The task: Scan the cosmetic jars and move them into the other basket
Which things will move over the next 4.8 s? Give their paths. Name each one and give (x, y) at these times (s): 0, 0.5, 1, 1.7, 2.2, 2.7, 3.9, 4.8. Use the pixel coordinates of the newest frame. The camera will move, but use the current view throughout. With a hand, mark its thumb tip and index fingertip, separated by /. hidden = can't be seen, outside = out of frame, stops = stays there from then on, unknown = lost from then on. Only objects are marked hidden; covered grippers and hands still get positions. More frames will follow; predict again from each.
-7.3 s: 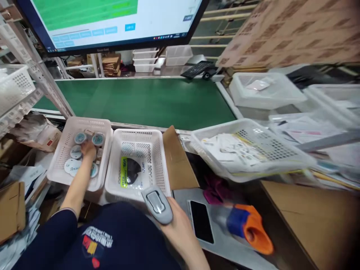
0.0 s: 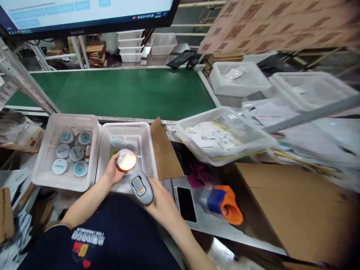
gray handheld barcode scanner: (140, 186) (138, 192) (129, 180) (130, 181) (116, 170) (121, 173) (146, 192) (129, 179)
round jar with blue label: (127, 160) (114, 173) stops
round white-lidded jar with blue label: (76, 153) (76, 154) (111, 154) (134, 162) stops
round jar with blue label: (85, 138) (85, 138) (85, 138) (85, 138) (109, 142) (116, 145) stops
round jar with blue label: (66, 137) (66, 137) (66, 137) (66, 137) (66, 137) (69, 135) (128, 146) (128, 146)
round white-lidded jar with blue label: (63, 151) (63, 151) (63, 151) (63, 151) (63, 151) hidden hidden (111, 156)
left hand: (121, 153)/(127, 155) (80, 160)/(78, 147) (103, 144)/(114, 146) (88, 142)/(84, 130) (112, 149)/(106, 133) (72, 139)/(64, 133) (79, 145)/(72, 134) (103, 146)/(114, 148)
right hand: (145, 196)/(141, 183) (141, 199)/(138, 190) (135, 189)/(130, 173) (135, 189)/(131, 176) (126, 180)/(121, 160) (130, 183)/(125, 165) (148, 200)/(146, 186) (136, 189)/(130, 170)

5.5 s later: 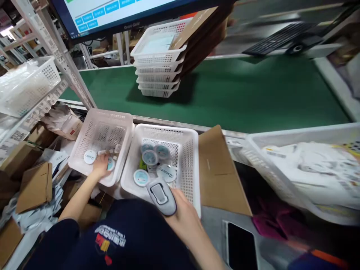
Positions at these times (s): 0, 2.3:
round white-lidded jar: (89, 157) (152, 159)
left hand: (108, 170)/(107, 155) (146, 148)/(156, 152)
right hand: (162, 204)/(160, 188) (171, 204)/(167, 179)

